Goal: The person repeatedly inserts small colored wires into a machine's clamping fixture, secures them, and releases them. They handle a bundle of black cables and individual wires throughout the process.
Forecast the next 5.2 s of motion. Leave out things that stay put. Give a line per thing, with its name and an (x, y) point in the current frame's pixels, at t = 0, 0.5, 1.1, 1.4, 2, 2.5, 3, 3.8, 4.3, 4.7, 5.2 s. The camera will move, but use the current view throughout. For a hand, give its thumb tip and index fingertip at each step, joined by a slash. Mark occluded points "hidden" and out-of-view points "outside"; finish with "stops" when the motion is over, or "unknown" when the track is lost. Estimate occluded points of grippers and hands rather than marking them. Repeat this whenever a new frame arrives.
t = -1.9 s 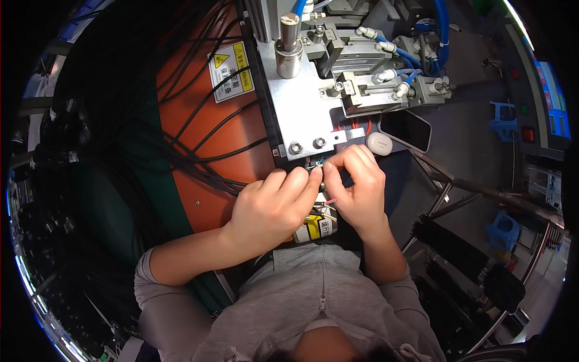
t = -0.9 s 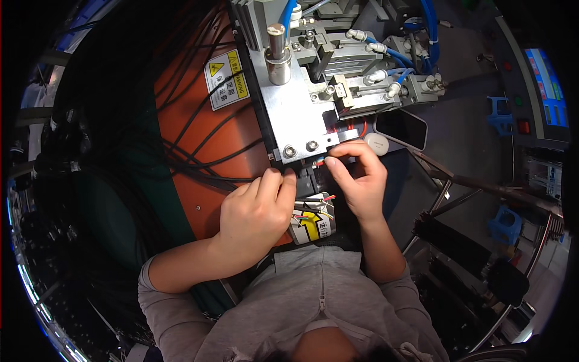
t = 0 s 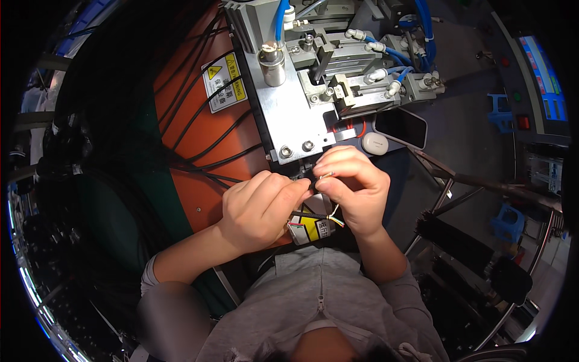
left hand: (305, 192)/(301, 179) (294, 191)/(314, 177) (297, 192)/(306, 172) (289, 186)/(298, 172) (317, 213)/(317, 187) (307, 193)/(301, 190) (298, 198)/(312, 181) (298, 194)/(309, 172) (294, 185)/(300, 172) (284, 188)/(289, 173) (303, 192)/(301, 184)
right hand: (310, 187)/(319, 173) (330, 180)/(335, 180) (323, 164)/(327, 166) (319, 161)/(322, 162) (327, 195)/(336, 185) (312, 183)/(318, 173) (329, 179)/(333, 177) (324, 173)/(328, 172) (319, 162)/(323, 165) (299, 212)/(298, 196) (311, 190)/(319, 174)

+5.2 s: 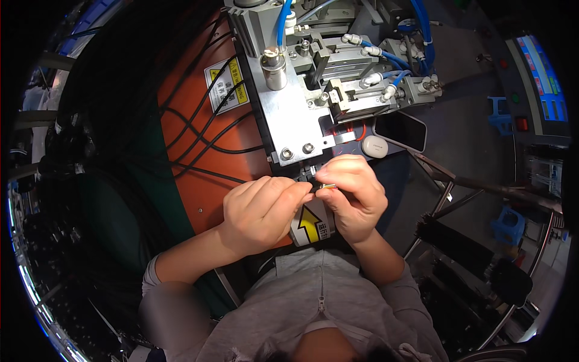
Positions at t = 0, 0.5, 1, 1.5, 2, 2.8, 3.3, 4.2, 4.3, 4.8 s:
small bunch of black cables with colored wire ends: (212, 174) (214, 182) (218, 185) (213, 183) (203, 162) hidden hidden hidden hidden hidden
thick bundle of black cables with colored wire ends: hidden hidden (140, 206) (140, 206) (140, 206) (145, 171) (149, 173) (199, 181) (166, 181) (191, 182)
left hand: (303, 193)/(301, 186) (297, 193)/(303, 181) (298, 197)/(314, 176) (301, 189)/(304, 176) (256, 178)/(259, 165) (120, 141)/(122, 134) (119, 152)/(125, 155) (161, 200)/(116, 160) (239, 218)/(258, 197) (289, 206)/(301, 191)
right hand: (311, 191)/(319, 176) (320, 180)/(330, 176) (324, 173)/(327, 173) (325, 165)/(326, 167) (337, 187)/(336, 194) (138, 162)/(142, 167) (137, 170)/(141, 162) (302, 222)/(268, 215) (295, 213)/(277, 227) (321, 205)/(313, 192)

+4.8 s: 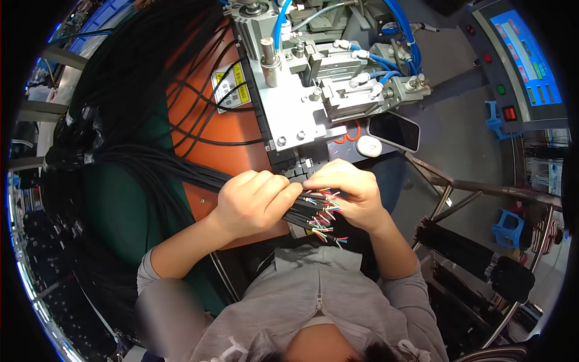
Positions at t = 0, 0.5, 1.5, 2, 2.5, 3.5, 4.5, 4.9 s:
thick bundle of black cables with colored wire ends: (194, 174) (199, 172) (207, 179) (206, 180) (205, 177) (202, 172) (209, 184) (207, 178)
left hand: (286, 197)/(296, 181) (297, 186)/(296, 170) (291, 183)/(310, 169) (291, 182)/(306, 168) (285, 182)/(292, 170) (298, 183)/(294, 176) (288, 183)/(307, 168) (293, 179)/(299, 168)
right hand: (316, 197)/(308, 183) (308, 171)/(316, 156) (321, 163)/(324, 162) (319, 164)/(322, 166) (315, 160)/(318, 162) (304, 172)/(310, 162) (319, 166)/(323, 166) (319, 164)/(318, 168)

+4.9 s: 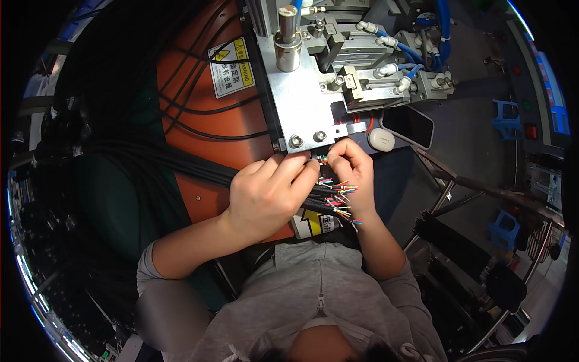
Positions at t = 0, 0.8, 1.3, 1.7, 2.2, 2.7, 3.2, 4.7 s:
thick bundle of black cables with colored wire ends: (204, 170) (195, 169) (199, 175) (200, 170) (201, 169) (207, 180) (208, 177) (191, 168)
left hand: (301, 176)/(308, 164) (294, 190)/(309, 166) (308, 198)/(307, 181) (310, 186)/(304, 180) (301, 185)/(307, 176) (303, 197)/(315, 178) (302, 183)/(315, 164) (305, 197)/(310, 178)
right hand: (329, 158)/(328, 162) (317, 194)/(314, 183) (325, 187)/(329, 175) (317, 177)/(328, 169) (322, 182)/(331, 175) (328, 185)/(334, 180) (330, 164)/(334, 165) (320, 195)/(333, 182)

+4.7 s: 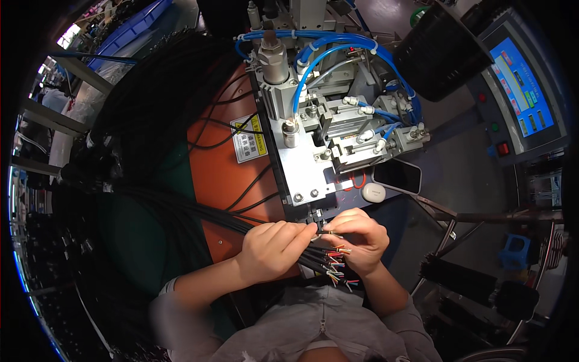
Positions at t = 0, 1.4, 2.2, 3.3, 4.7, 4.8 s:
left hand: (307, 243)/(311, 227) (308, 236)/(310, 225) (311, 231)/(305, 223) (304, 235)/(313, 220) (304, 225)/(310, 212) (302, 229)/(310, 215)
right hand: (319, 240)/(328, 229) (321, 219)/(332, 216) (318, 216)/(326, 214) (329, 224)/(333, 221) (323, 206)/(328, 205) (325, 205)/(330, 205)

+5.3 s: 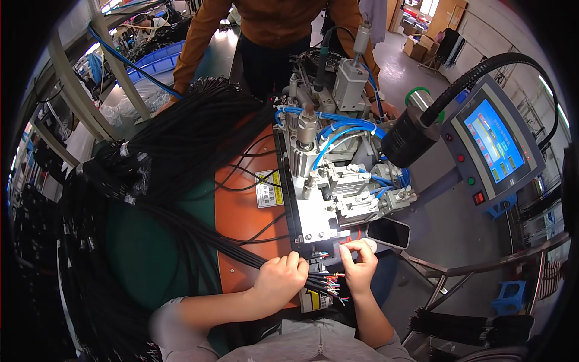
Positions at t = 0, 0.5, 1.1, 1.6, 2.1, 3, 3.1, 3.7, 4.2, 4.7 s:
thick bundle of black cables with colored wire ends: (232, 249) (230, 249) (237, 247) (242, 246) (234, 247) (236, 251) (236, 251) (239, 254) (239, 262) (236, 255)
left hand: (294, 272)/(297, 263) (303, 273)/(308, 258) (309, 269)/(310, 258) (310, 274)/(311, 265) (305, 274)/(306, 267) (304, 277)/(303, 272) (304, 274)/(303, 272) (309, 276)/(317, 266) (306, 272)/(318, 259) (307, 270)/(316, 257)
right hand: (341, 247)/(344, 247) (323, 276)/(319, 267) (321, 259)/(328, 252) (327, 258)/(335, 255) (316, 260)/(319, 257) (314, 259)/(321, 260) (316, 260)/(324, 259) (327, 265)/(331, 264) (326, 258)/(329, 259) (327, 253)/(326, 252)

